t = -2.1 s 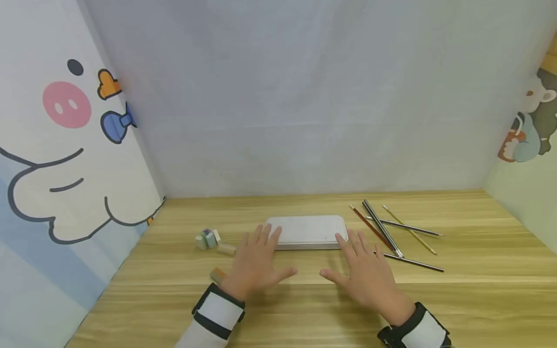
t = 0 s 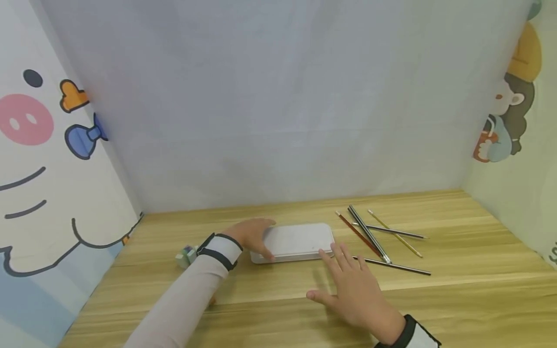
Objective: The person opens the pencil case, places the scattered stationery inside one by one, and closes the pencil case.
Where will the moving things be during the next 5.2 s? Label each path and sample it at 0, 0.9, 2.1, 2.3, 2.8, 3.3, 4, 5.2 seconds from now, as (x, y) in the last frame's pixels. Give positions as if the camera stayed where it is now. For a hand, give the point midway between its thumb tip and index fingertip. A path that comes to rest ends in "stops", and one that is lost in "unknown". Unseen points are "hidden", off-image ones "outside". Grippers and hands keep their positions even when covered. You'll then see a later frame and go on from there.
white plastic pencil case: (292, 242) (294, 242) (304, 227) (309, 223) (311, 218) (318, 225) (325, 235) (342, 247)
left hand: (272, 236) (273, 239) (282, 233) (287, 232) (295, 233) (303, 243) (309, 251) (322, 265)

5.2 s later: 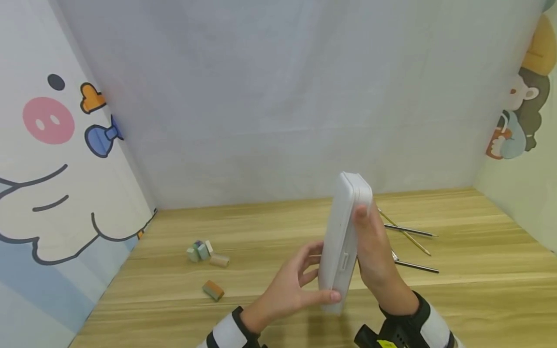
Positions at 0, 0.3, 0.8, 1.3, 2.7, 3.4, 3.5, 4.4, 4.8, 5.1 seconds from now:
white plastic pencil case: (345, 242) (347, 244) (348, 245) (349, 247) (334, 245) stops
left hand: (327, 259) (330, 262) (329, 261) (324, 261) (282, 250) (275, 247) (276, 248) (292, 257) (294, 252) (293, 248)
right hand: (343, 196) (344, 198) (347, 203) (353, 204) (384, 197) (388, 199) (388, 199) (390, 201) (386, 203) (389, 207)

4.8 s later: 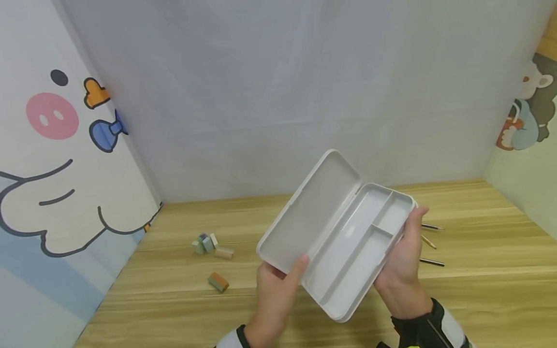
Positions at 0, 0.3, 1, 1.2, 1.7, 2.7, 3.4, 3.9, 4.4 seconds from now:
white plastic pencil case: (336, 237) (337, 237) (325, 237) (321, 237) (322, 247) (319, 247) (307, 234) stops
left hand: (296, 246) (295, 242) (279, 236) (275, 234) (276, 235) (278, 228) (272, 217) stops

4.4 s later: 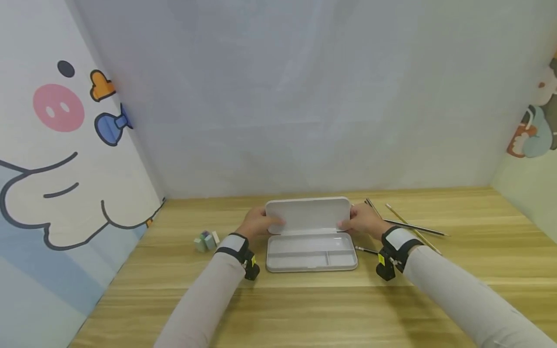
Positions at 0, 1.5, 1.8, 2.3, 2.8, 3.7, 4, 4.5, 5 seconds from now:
black pencil with eraser tip: (372, 205) (372, 205) (372, 205) (372, 205) (372, 205) (373, 234) (374, 237) (377, 237) (337, 224)
left hand: (278, 218) (270, 202) stops
right hand: (332, 221) (377, 213) (393, 216) (400, 220) (384, 221) (376, 229) (375, 230) (375, 226) (342, 209)

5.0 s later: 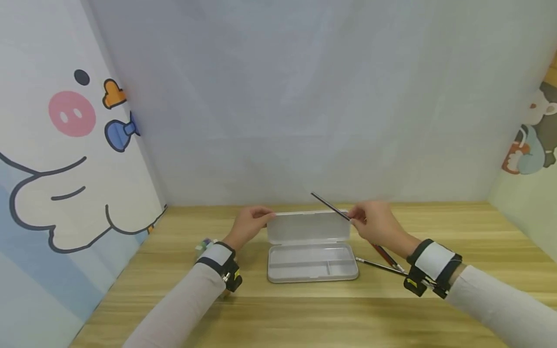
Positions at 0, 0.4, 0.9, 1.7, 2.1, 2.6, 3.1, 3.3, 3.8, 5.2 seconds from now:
black pencil with eraser tip: (348, 218) (326, 232) (320, 240) (311, 258) hidden hidden hidden hidden hidden hidden
black pencil with eraser tip: (389, 258) (389, 258) (389, 258) (389, 258) (389, 258) (389, 258) (389, 258) (389, 258) (381, 245) (374, 233)
right hand: (343, 218) (320, 229) (316, 237) (312, 252) (313, 254) (323, 249) (358, 241) (367, 241) (366, 241) (362, 227)

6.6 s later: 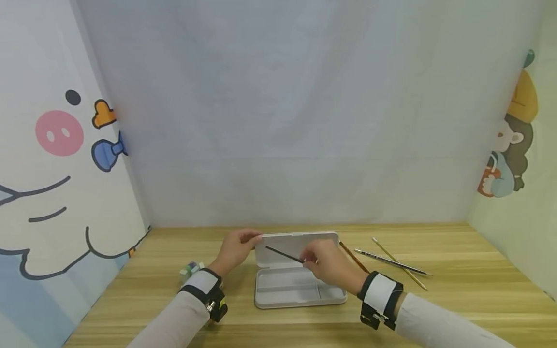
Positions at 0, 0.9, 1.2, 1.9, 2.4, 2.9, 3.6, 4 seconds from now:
black pencil with eraser tip: (303, 261) (299, 278) (299, 280) stops
red pencil: (359, 262) (359, 262) (359, 262) (359, 262) (359, 262) (359, 262) (362, 260) (360, 235)
right hand: (298, 257) (296, 271) (296, 272) (298, 272) (323, 260) (349, 254) (360, 267) (361, 248)

